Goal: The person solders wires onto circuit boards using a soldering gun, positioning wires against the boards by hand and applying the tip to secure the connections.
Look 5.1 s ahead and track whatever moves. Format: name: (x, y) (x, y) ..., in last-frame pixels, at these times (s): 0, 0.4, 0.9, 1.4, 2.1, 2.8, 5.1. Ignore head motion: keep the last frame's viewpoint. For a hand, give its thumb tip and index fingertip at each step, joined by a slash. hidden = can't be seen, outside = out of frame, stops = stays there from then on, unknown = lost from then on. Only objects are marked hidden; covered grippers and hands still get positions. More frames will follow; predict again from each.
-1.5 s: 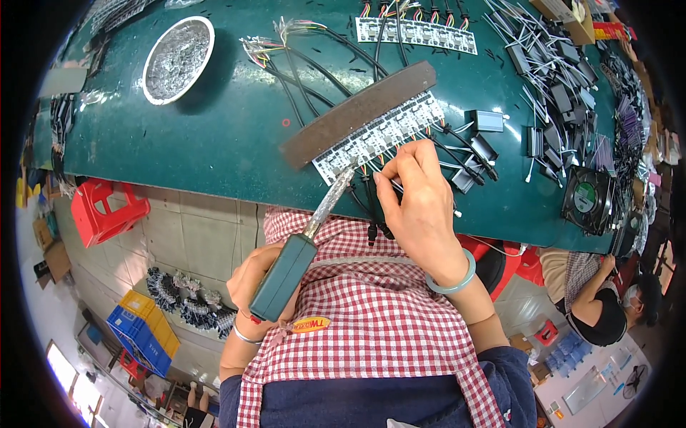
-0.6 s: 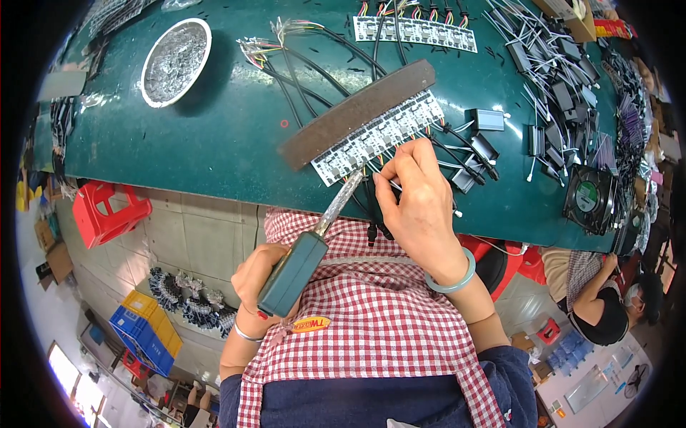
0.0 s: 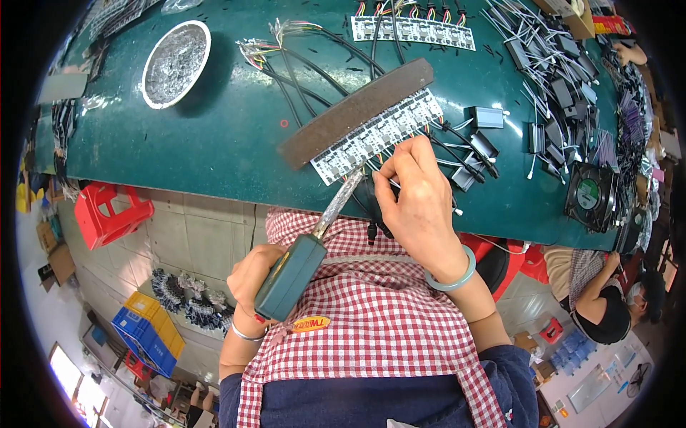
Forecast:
green soldering gun: (303, 255) (288, 254) (258, 239) (268, 238) (283, 260) (298, 253) (299, 253)
small gray module with leads: hidden hidden hidden (515, 175) (365, 227) stops
left hand: (295, 262)/(286, 258) (291, 263)/(279, 249) (274, 253)/(264, 243) (282, 250)/(275, 239) (288, 269)/(275, 255) (295, 266)/(285, 258) (294, 267)/(284, 257)
right hand: (384, 179)/(391, 175) (384, 178)/(392, 174) (516, 120)/(522, 122) (520, 144)/(525, 133) (371, 187)/(367, 182) stops

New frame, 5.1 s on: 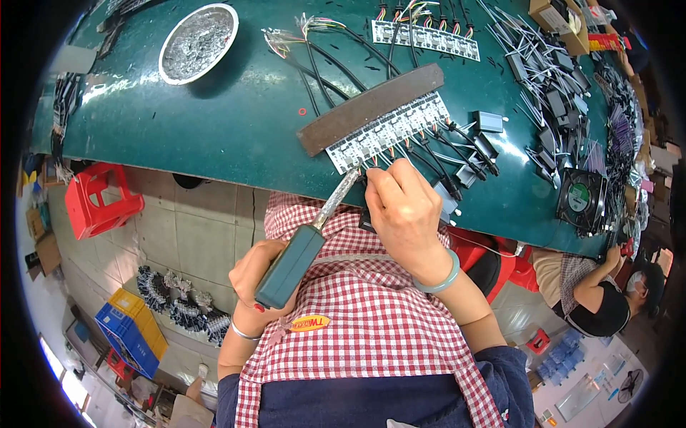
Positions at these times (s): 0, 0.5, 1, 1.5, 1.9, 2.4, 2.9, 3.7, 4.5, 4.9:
green soldering gun: (303, 245) (289, 258) (164, 255) (193, 181) (185, 197) (190, 205) (233, 224) (260, 237) (265, 243) (286, 253)
small gray module with leads: hidden hidden hidden hidden (545, 137) (543, 138) (525, 190) hidden hidden hidden
left hand: (297, 260)/(288, 248) (290, 265)/(281, 255) (191, 222)/(178, 211) (219, 199)/(201, 183) (218, 212)/(200, 191) (220, 221)/(202, 203) (259, 237)/(243, 230) (277, 252)/(265, 242) (281, 262)/(269, 252) (293, 270)/(282, 257)
right hand: (376, 182)/(374, 176) (376, 184)/(373, 178) (383, 187)/(384, 183) (522, 117)/(526, 113) (543, 155)/(549, 148) (533, 157)/(538, 154) (550, 151)/(546, 150) (379, 190)/(382, 188) (381, 189)/(385, 186) (367, 181)/(375, 182)

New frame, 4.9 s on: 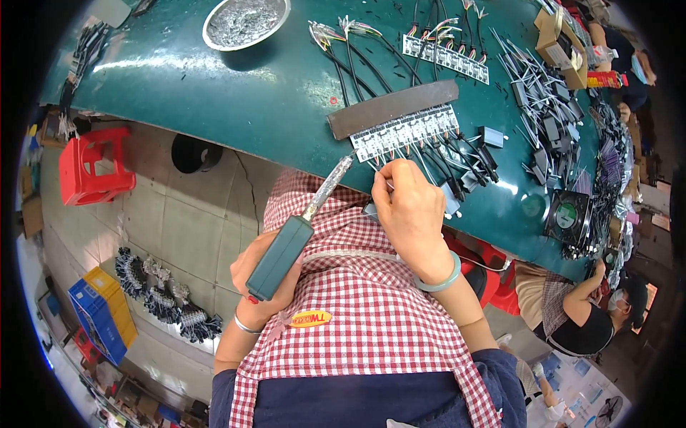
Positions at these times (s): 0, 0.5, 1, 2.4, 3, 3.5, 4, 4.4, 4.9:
green soldering gun: (292, 236) (304, 238) (308, 236) (310, 236) (296, 247) (307, 236) (311, 237) (283, 244) (259, 224)
left hand: (296, 255)/(287, 240) (304, 254)/(293, 241) (301, 255)/(293, 242) (299, 252)/(293, 242) (290, 258)/(281, 246) (297, 252)/(290, 239) (296, 253)/(289, 244) (286, 254)/(279, 241) (267, 242)/(258, 228)

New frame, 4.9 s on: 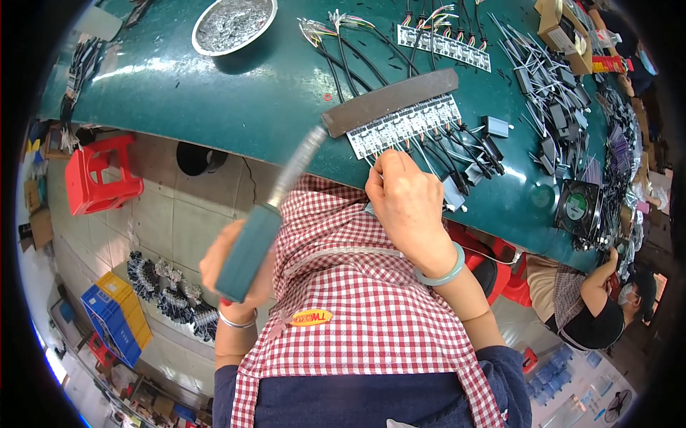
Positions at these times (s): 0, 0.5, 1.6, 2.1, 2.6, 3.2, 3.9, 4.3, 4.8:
green soldering gun: (260, 226) (208, 189) (298, 243) (302, 241) (292, 244) (254, 225) (150, 78) (141, 107) (170, 115)
flat brown metal bar: (390, 101) (390, 101) (390, 101) (390, 101) (390, 101) (390, 101) (393, 106) (450, 84) (512, 92)
left hand: (269, 244)/(259, 230) (232, 213)/(212, 193) (298, 256)/(288, 240) (296, 256)/(287, 244) (295, 256)/(284, 242) (269, 240)/(259, 225) (168, 94)/(168, 85) (159, 121)/(163, 109) (187, 140)/(196, 121)
right hand: (381, 171)/(385, 171) (372, 220)/(375, 213) (372, 170)/(380, 175) (371, 169)/(379, 175) unknown

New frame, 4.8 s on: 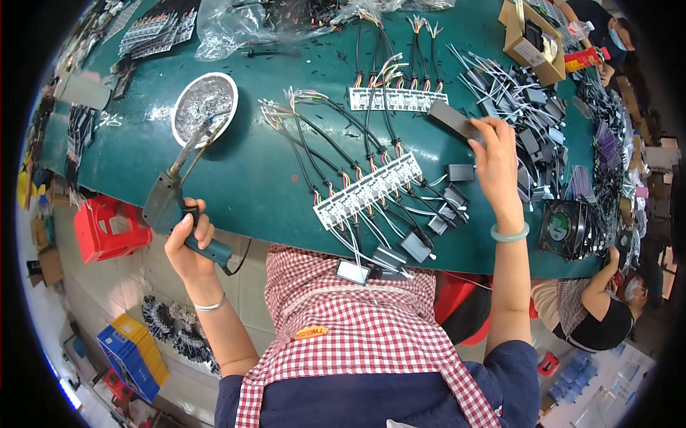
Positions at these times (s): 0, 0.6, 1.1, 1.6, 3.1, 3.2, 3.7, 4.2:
green soldering gun: (167, 198) (211, 212) (186, 246) (154, 326) (134, 252) (135, 235) (162, 245) (196, 219)
flat brown metal bar: (473, 132) (471, 138) (471, 138) (471, 138) (471, 138) (471, 138) (471, 138) (463, 163)
white circuit board strip with wires: (369, 190) (377, 199) (390, 181) (345, 241) (115, 162) stops
white circuit board strip with wires: (399, 100) (399, 100) (399, 100) (399, 100) (399, 106) (400, 108) (360, 176) (357, 187)
small gray module with leads: (388, 260) (378, 274) (366, 268) hidden hidden hidden hidden hidden
small gray module with leads: (353, 272) (348, 277) (326, 259) hidden hidden hidden hidden hidden
left hand: (186, 218)/(190, 201) (234, 236)/(237, 215) (212, 260)/(209, 240) (170, 326)/(162, 314) (155, 262)/(150, 244) (158, 247)/(154, 228) (191, 258)/(183, 236) (225, 243)/(222, 218)
right hand: (469, 146)/(472, 122) (403, 191)/(400, 164) (436, 173)/(421, 149) (392, 214)/(398, 132) (385, 118)/(383, 86) (381, 125)/(376, 95) (350, 201)/(337, 184) (451, 180)/(445, 152)

